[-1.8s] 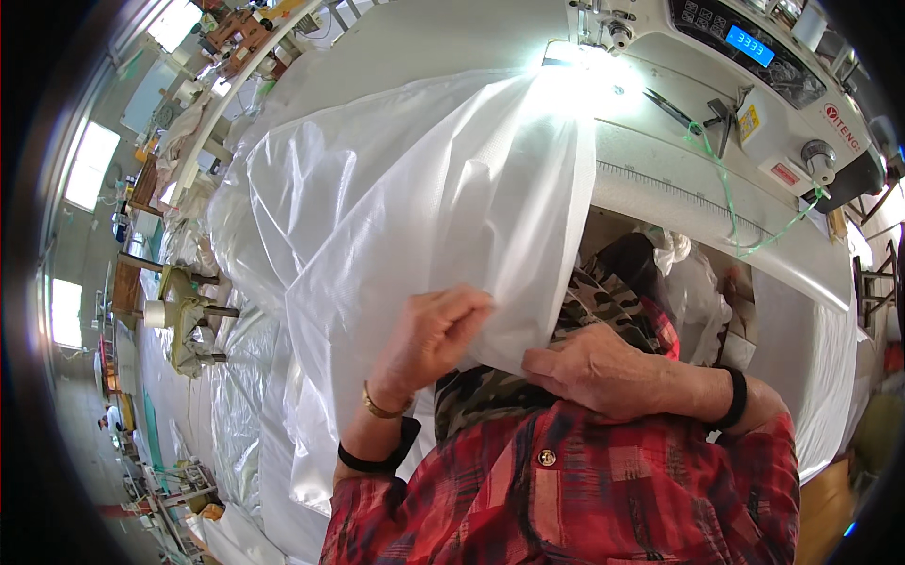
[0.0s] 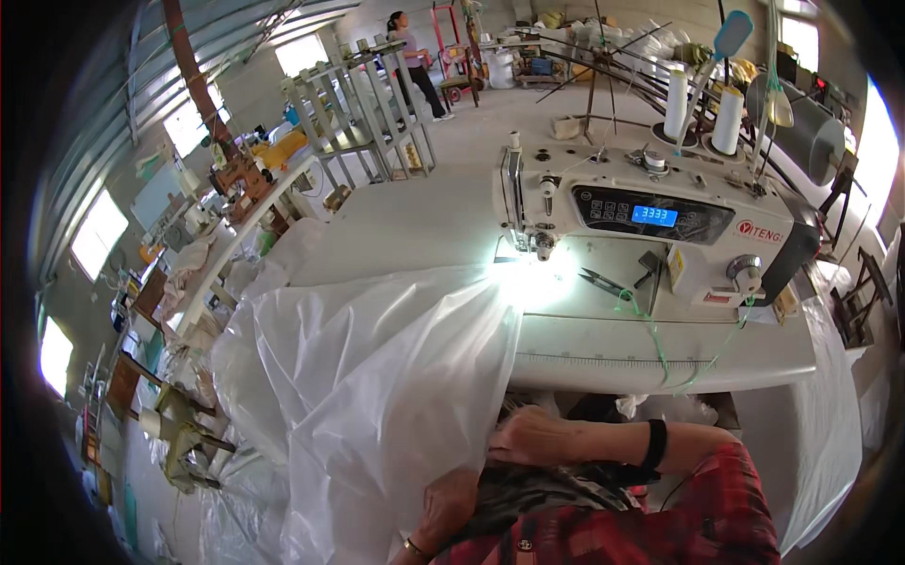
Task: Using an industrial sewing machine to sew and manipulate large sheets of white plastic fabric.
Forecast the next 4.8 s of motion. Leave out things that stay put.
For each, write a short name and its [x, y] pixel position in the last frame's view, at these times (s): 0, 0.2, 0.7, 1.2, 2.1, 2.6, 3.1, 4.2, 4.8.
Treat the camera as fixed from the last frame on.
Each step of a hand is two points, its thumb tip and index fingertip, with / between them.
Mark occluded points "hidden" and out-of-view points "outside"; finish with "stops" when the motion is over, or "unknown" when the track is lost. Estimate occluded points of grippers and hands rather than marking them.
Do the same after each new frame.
large white plastic fabric sheet: [389, 381] [389, 391] [381, 398] [378, 399] [370, 411] [373, 406] [392, 399] [403, 353] [392, 364]
left hand: [468, 486]/[472, 481] [477, 479]/[475, 476] [471, 486]/[473, 465] [489, 478]/[480, 466] [480, 470]/[482, 447] [462, 459]/[470, 448] [479, 472]/[483, 454] [521, 374]/[521, 372] [531, 326]/[529, 303]
right hand: [499, 462]/[494, 453] [497, 449]/[491, 440] [486, 438]/[488, 433] [496, 460]/[495, 446] [489, 443]/[497, 421] [506, 375]/[515, 352] [516, 313]/[521, 288] [522, 318]/[537, 295] [541, 307]/[539, 292]

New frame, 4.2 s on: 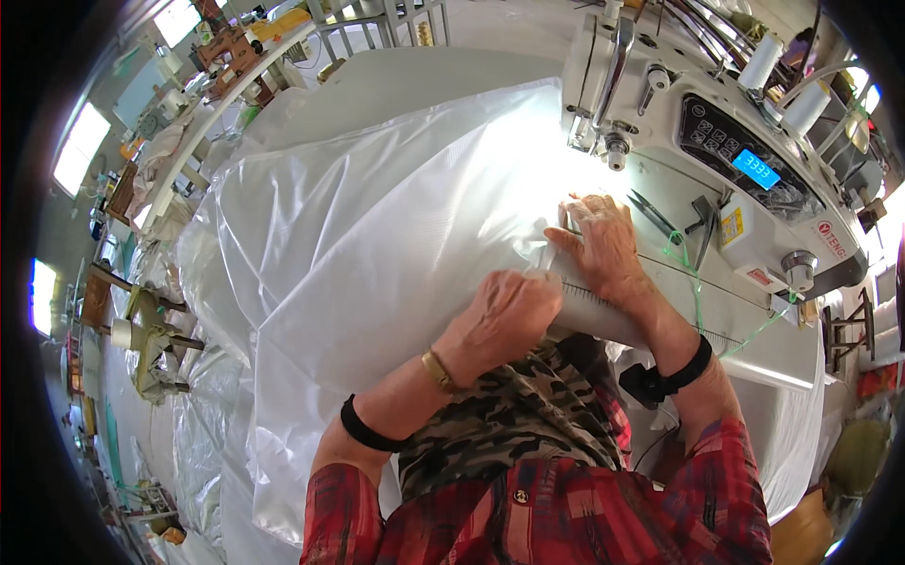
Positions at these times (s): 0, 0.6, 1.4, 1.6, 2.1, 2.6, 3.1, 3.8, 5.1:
large white plastic fabric sheet: [389, 254] [372, 265] [326, 252] [364, 252] [393, 262] [400, 255] [387, 271] [382, 281] [383, 297]
left hand: [538, 303]/[538, 301] [558, 244]/[560, 215] [221, 274]/[205, 267] [284, 247]/[279, 240] [356, 203]/[333, 181] [422, 325]/[411, 294] [411, 389]/[403, 372] [412, 393]/[416, 365] [439, 385]/[425, 383]
right hand: [549, 231]/[568, 207] [570, 222]/[569, 202] [516, 341]/[520, 332] [482, 344]/[488, 334] [476, 413]/[466, 405] [522, 400]/[532, 388] [530, 392]/[516, 369] [582, 415]/[595, 406] [495, 427]/[490, 428]

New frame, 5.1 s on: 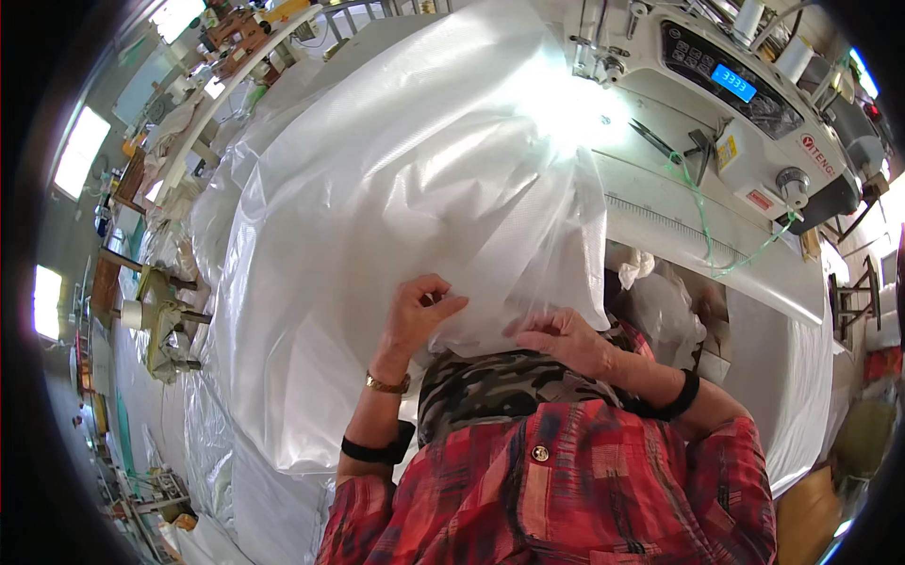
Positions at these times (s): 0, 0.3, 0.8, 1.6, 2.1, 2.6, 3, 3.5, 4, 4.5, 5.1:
large white plastic fabric sheet: [410, 212] [414, 220] [418, 228] [402, 231] [390, 234] [391, 241] [394, 244] [401, 232] [422, 136] [401, 198] [392, 229]
left hand: [462, 301]/[448, 301] [490, 336]/[483, 332] [493, 331]/[492, 341] [454, 300]/[454, 310] [482, 319]/[477, 323] [486, 326]/[493, 327] [478, 328]/[489, 330] [468, 311]/[458, 325] [467, 234]/[461, 225] [454, 338]/[465, 317] [474, 327]/[474, 322]
right hand: [519, 338]/[513, 343] [506, 363]/[501, 359] [492, 395]/[490, 379] [600, 352]/[595, 343] [492, 420]/[489, 409] [458, 428]/[458, 416] [449, 423]/[451, 414] [455, 412]/[441, 399] [388, 212]/[387, 187] unknown

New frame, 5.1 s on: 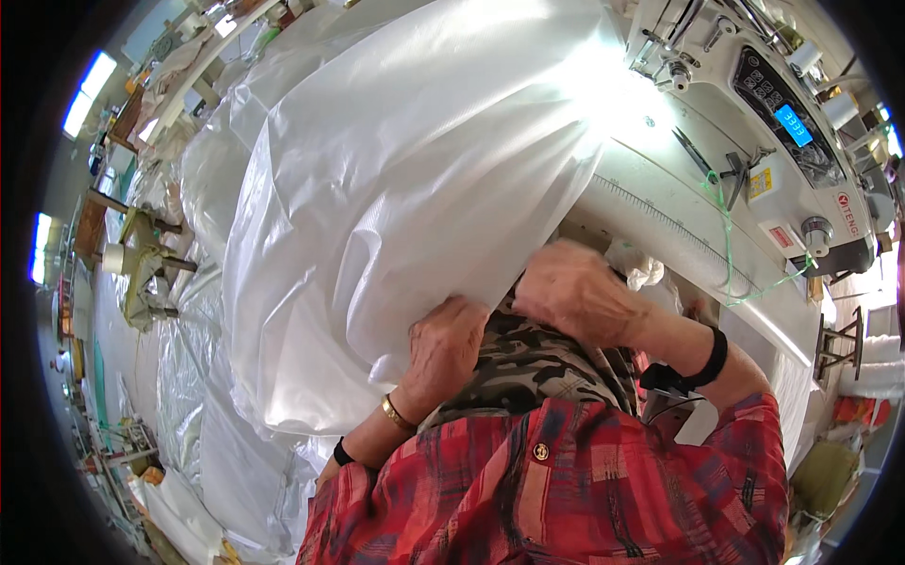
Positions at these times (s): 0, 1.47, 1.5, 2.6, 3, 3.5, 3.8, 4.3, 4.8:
large white plastic fabric sheet: [403, 198] [408, 208] [412, 207] [447, 147] [442, 125] [433, 112] [443, 139] [421, 164] [460, 159]
left hand: [479, 318]/[481, 312] [498, 309]/[501, 291] [501, 310]/[504, 291] [539, 284]/[544, 278] [583, 208]/[574, 205] [603, 129]/[594, 131] [552, 261]/[543, 211] [415, 305]/[409, 290] [263, 336]/[295, 280]
right hand: [539, 327]/[527, 308] [557, 235]/[567, 222] [560, 230]/[570, 217] [599, 159]/[619, 125] [602, 161]/[619, 131] [621, 150]/[618, 127] [634, 163]/[630, 136] [636, 244]/[647, 247] [548, 259]/[530, 249]

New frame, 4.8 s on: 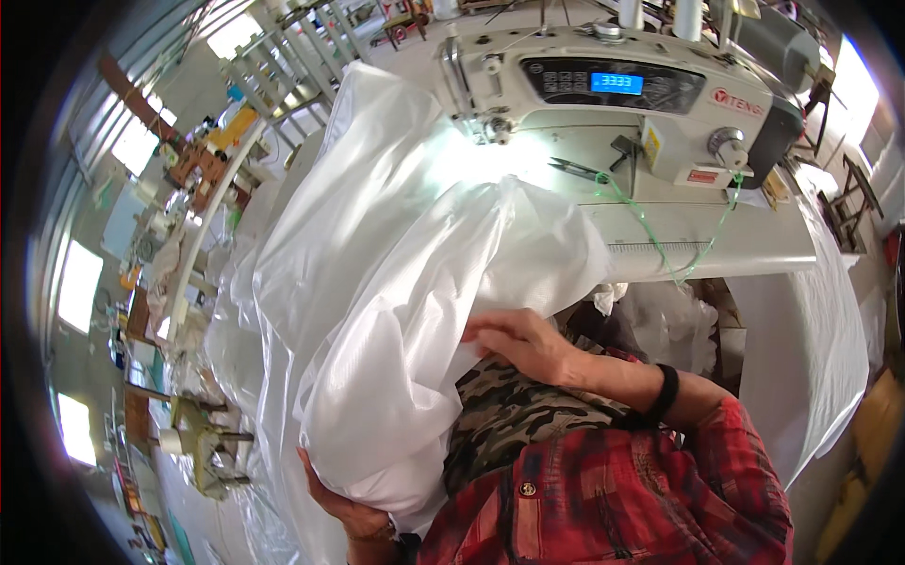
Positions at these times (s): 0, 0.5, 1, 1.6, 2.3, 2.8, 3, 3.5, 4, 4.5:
large white plastic fabric sheet: [396, 290] [394, 290] [398, 288] [396, 294] [369, 308] [351, 331] [353, 333] [361, 327] [372, 227] [372, 295]
left hand: [303, 462]/[316, 420] [323, 455]/[292, 430] [338, 350]/[333, 347] [502, 379]/[485, 366] [473, 346]/[471, 354] [488, 341]/[496, 327] [489, 344]/[490, 344] [460, 314]/[461, 335] [470, 260]/[458, 266] [488, 365]/[491, 350]
right hand: [482, 337]/[470, 333] [412, 395]/[392, 398] [483, 402]/[483, 396] [508, 472]/[500, 449] [566, 299]/[580, 279] [507, 329]/[498, 323] [507, 335]/[489, 327] [508, 345]/[490, 325] [406, 292]/[396, 270] [515, 377]/[499, 371]

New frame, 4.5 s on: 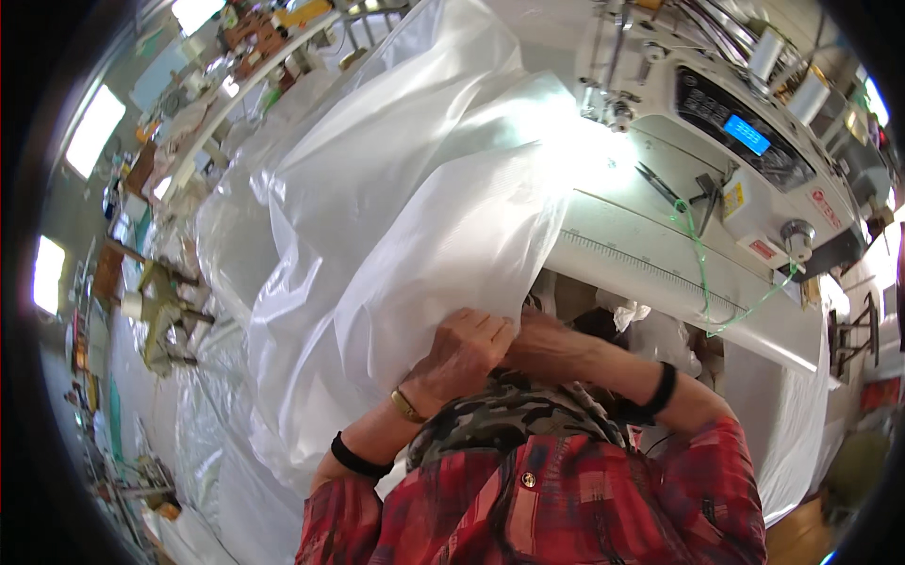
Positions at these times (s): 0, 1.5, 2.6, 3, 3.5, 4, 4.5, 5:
large white plastic fabric sheet: [403, 226] [388, 272] [386, 276] [384, 279] stops
left hand: [503, 342]/[511, 328] [498, 337]/[499, 336] [504, 333]/[496, 346] [505, 331]/[492, 351] [500, 328]/[500, 340] [500, 324]/[492, 344] [495, 326]/[497, 338] [495, 331]/[503, 352]
right hand: [514, 360]/[500, 349] [544, 338]/[519, 317] [538, 333]/[512, 316] [535, 333]/[515, 320] [534, 334]/[516, 326] [537, 336]/[520, 329] [535, 339]/[520, 328] [518, 330]/[505, 323]

